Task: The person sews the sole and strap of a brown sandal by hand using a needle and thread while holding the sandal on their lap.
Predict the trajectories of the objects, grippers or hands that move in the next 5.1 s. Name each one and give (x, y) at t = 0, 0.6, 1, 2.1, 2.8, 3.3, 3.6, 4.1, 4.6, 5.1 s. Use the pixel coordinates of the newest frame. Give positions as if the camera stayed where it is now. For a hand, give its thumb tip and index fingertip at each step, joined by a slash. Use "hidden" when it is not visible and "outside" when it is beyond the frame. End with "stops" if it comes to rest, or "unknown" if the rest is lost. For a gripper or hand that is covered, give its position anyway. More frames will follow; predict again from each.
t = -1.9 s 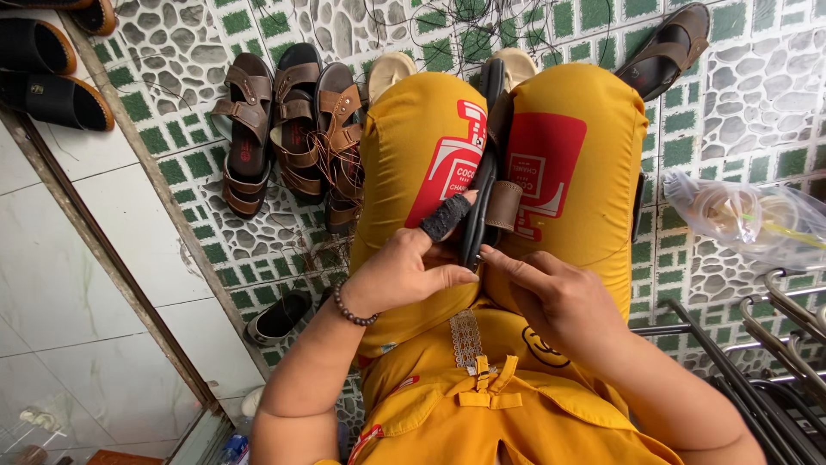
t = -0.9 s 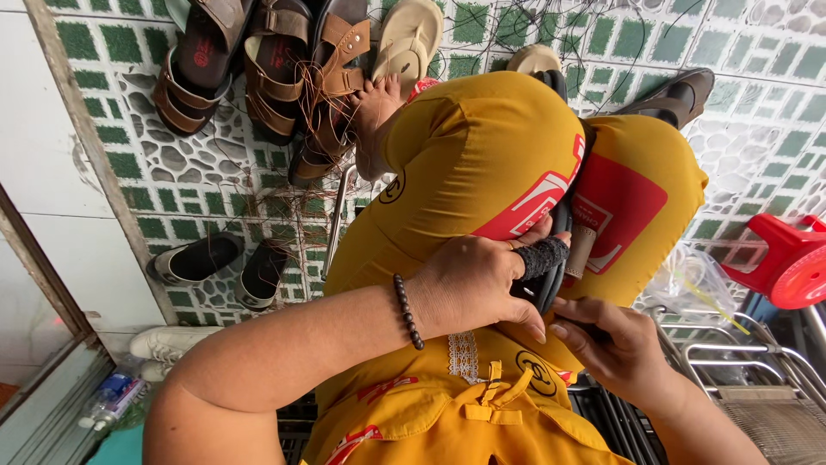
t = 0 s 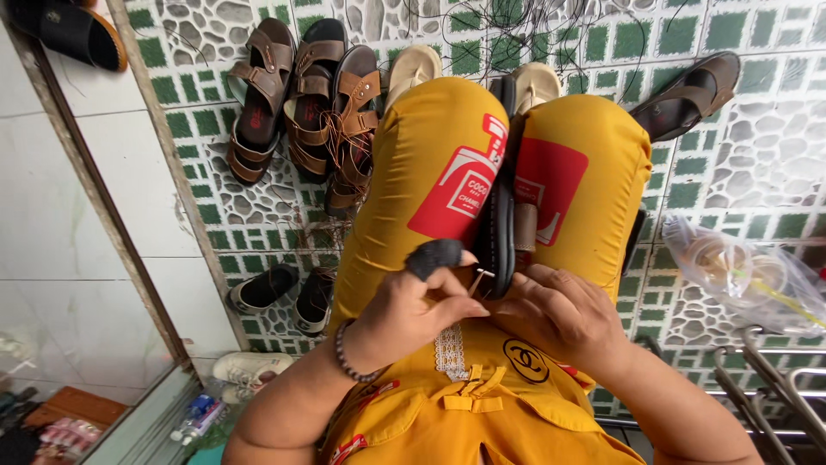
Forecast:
brown strap sandal with black sole: (506, 196) (506, 196) (506, 196) (506, 196) (506, 196) (496, 194) (490, 183) (493, 180) (503, 194) (512, 180)
sewing awl with dark handle: (527, 287) (626, 311) (548, 310) outside (512, 304) (495, 292) (487, 286) (483, 281) (545, 298) (545, 280)
brown sewing thread: (476, 283) (527, 289) (496, 284) (501, 269) (478, 128) (588, 284) (548, 276) (548, 276) hidden hidden
left hand: (484, 295)/(472, 280) (488, 281)/(482, 254) (428, 204)/(414, 190) (424, 330)/(444, 336) (527, 0)/(503, 15) (506, 332)/(487, 203) (478, 282)/(460, 242) (468, 279)/(470, 241) (489, 308)/(471, 241) (495, 294)/(470, 254)
right hand: (504, 298)/(514, 276) (606, 322)/(579, 295) (519, 328)/(527, 274) outside (510, 283)/(494, 295) (597, 332)/(573, 319) (490, 295)/(471, 259) (492, 293)/(469, 256) (541, 321)/(519, 277) (525, 289)/(517, 261)

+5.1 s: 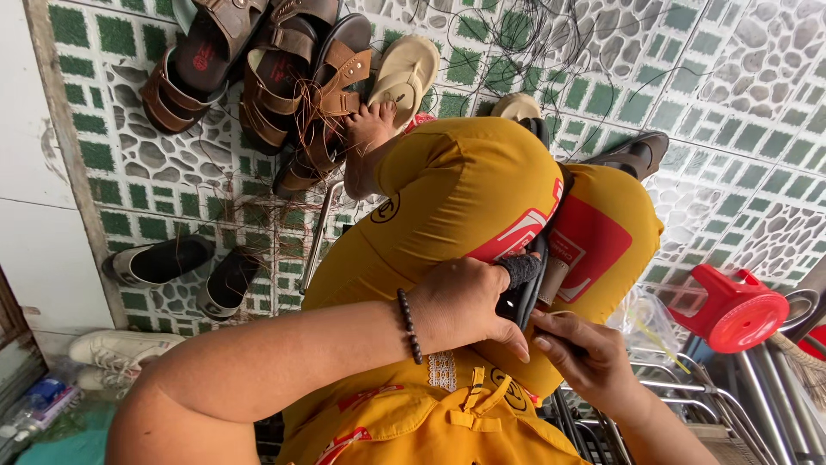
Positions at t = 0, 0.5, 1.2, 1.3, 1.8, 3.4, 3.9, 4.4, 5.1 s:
brown strap sandal with black sole: (547, 239) (543, 256) (543, 256) (543, 256) (543, 256) (543, 256) (543, 256) (520, 246) (534, 218)
sewing awl with dark handle: (563, 341) (557, 342) (581, 344) (579, 344) (605, 370) (556, 352) (549, 349) (586, 383) (601, 340)
brown sewing thread: hidden hidden (524, 337) (530, 340) (534, 329) (517, 332) (503, 239) (526, 312) (527, 296)
left hand: (532, 358)/(494, 302) (514, 410)/(516, 365) (537, 359)/(527, 341) (544, 362)/(543, 331) (525, 349)/(535, 318) (571, 284)/(562, 258) (596, 75)/(567, 75) (512, 335)/(501, 261) (490, 327)/(486, 276)
right hand: (541, 345)/(536, 316) (543, 340)/(544, 322) (560, 353)/(568, 334) (566, 352)/(568, 336) (594, 375)/(584, 344) (530, 363)/(554, 339) (569, 358)/(545, 365) (624, 357)/(604, 342) (625, 354)/(626, 354)

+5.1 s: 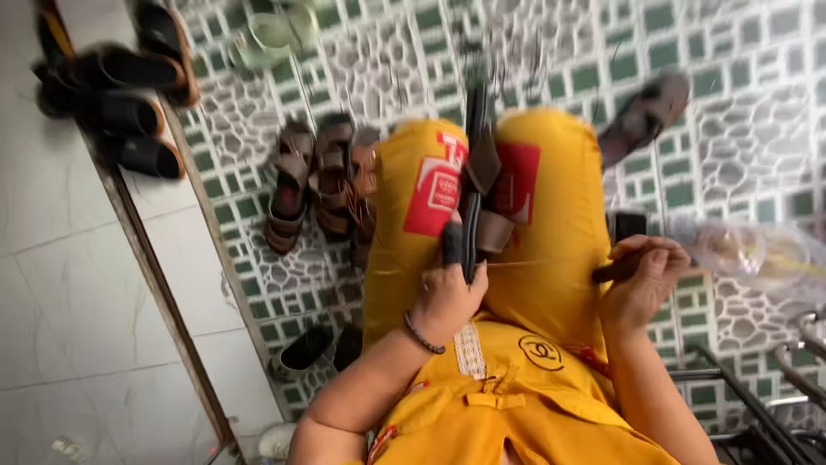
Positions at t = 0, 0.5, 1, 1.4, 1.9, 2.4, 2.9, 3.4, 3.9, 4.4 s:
brown strap sandal with black sole: (479, 181) (481, 198) (479, 196) (478, 193) (481, 191) (487, 183) (486, 201) stops
sewing awl with dark handle: (626, 267) (501, 302) (478, 293) (487, 295) (533, 310) (512, 288) (511, 299) (540, 285) (566, 294) (636, 327)
brown sewing thread: (549, 264) (541, 282) (541, 282) (541, 282) hidden hidden hidden (490, 299) (505, 298) (554, 301)
left hand: (486, 280)/(455, 235) (477, 277)/(465, 247) (464, 287)/(453, 229) (466, 289)/(472, 256) (477, 305)/(476, 221) (482, 301)/(478, 234) (447, 331)/(449, 318) (483, 291)/(476, 273) (488, 293)/(481, 266) (474, 290)/(468, 262)
right hand: (657, 270)/(660, 270) (505, 306)/(487, 284) (486, 302)/(468, 284) (499, 304)/(479, 286) (530, 328)/(514, 297) (501, 295)/(491, 278) (501, 293)/(495, 282) (533, 298)/(520, 279) (566, 307)/(534, 286) (631, 342)/(609, 306)

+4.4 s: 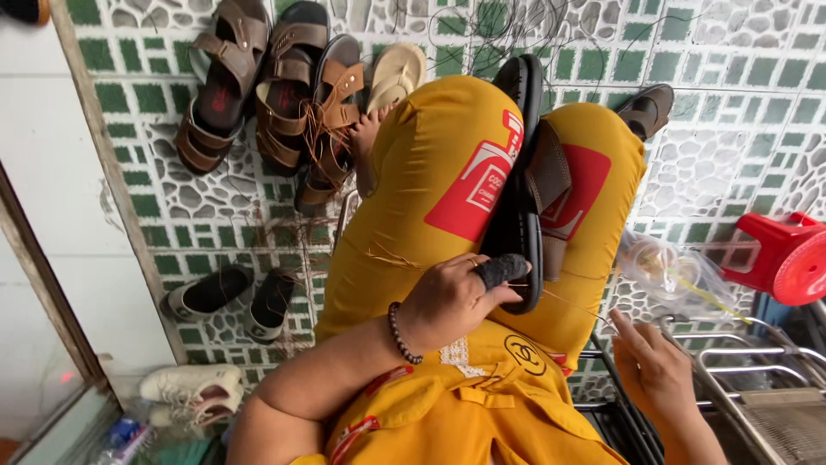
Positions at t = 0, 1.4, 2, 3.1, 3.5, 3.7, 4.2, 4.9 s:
sewing awl with dark handle: (626, 336) (742, 347) hidden (517, 298) (518, 300) (518, 300) (545, 307) (556, 294)
brown sewing thread: (555, 297) (489, 280) (504, 227) (598, 304) (598, 304) (598, 304) (598, 304) hidden
left hand: (513, 294)/(516, 263) (508, 322)/(523, 313) (546, 30)/(510, 35) (493, 296)/(488, 269) (495, 296)/(492, 269) (491, 294)/(488, 269) (505, 301)/(508, 262) (512, 304)/(505, 231)
right hand: (612, 346)/(608, 313) (752, 301)/(777, 294) (549, 319)/(528, 331) (517, 310)/(519, 290) (515, 308)/(517, 288) (515, 307)/(515, 288) (537, 317)/(541, 283) (538, 293)/(537, 281)

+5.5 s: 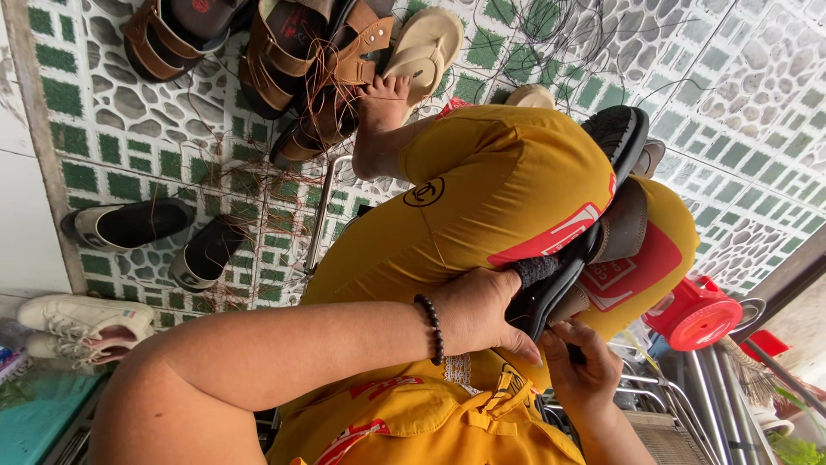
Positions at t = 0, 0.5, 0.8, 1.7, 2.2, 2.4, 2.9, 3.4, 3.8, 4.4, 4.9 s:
brown strap sandal with black sole: (594, 226) (587, 240) (587, 240) (588, 250) (578, 246) (566, 245) stops
sewing awl with dark handle: (570, 349) (573, 359) (565, 353) (571, 350) (560, 363) (572, 407) (581, 397) (562, 399) (556, 366) (539, 375) (692, 377)
brown sewing thread: hidden (487, 319) (552, 330) (573, 357) (539, 356) (520, 363) (538, 371) (569, 372) (554, 372) (594, 404) (574, 352)
left hand: (539, 364)/(542, 279) (487, 334)/(478, 308) (548, 379)/(533, 348) (578, 404)/(581, 300) (544, 366)/(587, 299) (526, 359)/(571, 289) (490, 373)/(482, 353) (526, 386)/(523, 385) (518, 396)/(513, 407) outside/(616, 464) (540, 386)/(570, 361)
right hand: (547, 336)/(557, 337) (551, 350)/(557, 340) (543, 346)/(556, 337) (555, 355)/(558, 339) (557, 369)/(558, 349) (556, 408)/(561, 380) (584, 391)/(584, 373) (569, 371)/(556, 361) (546, 349)/(533, 338) (532, 358)/(529, 346) (702, 362)/(692, 352)

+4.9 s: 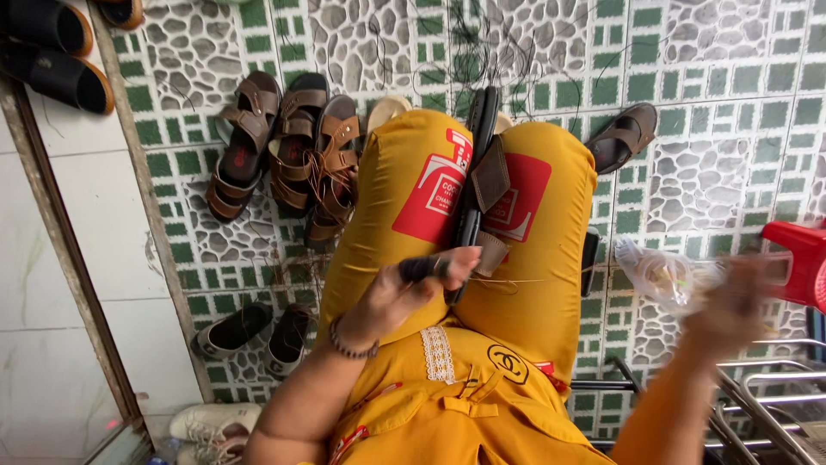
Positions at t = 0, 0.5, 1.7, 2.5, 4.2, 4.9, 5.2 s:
brown strap sandal with black sole: (480, 194) (480, 194) (450, 240) (456, 233) (410, 238) (442, 245) (483, 209)
sewing awl with dark handle: (736, 297) (516, 295) (493, 282) (497, 266) hidden (533, 310) (525, 290)
brown sewing thread: (516, 280) (472, 281) (513, 272) (513, 272) (513, 272) (513, 272) hidden
left hand: (413, 276)/(465, 266) (477, 55)/(468, 73) (393, 294)/(400, 252) (381, 280)/(401, 226) (429, 144)/(417, 166) (407, 327)/(384, 279) (472, 310)/(444, 256)
right hand: (734, 275)/(722, 269) (495, 290)/(494, 311) (475, 312)/(461, 263) (507, 290)/(473, 256) (666, 411)/(672, 404) (506, 305)/(507, 263) (515, 285)/(511, 258)

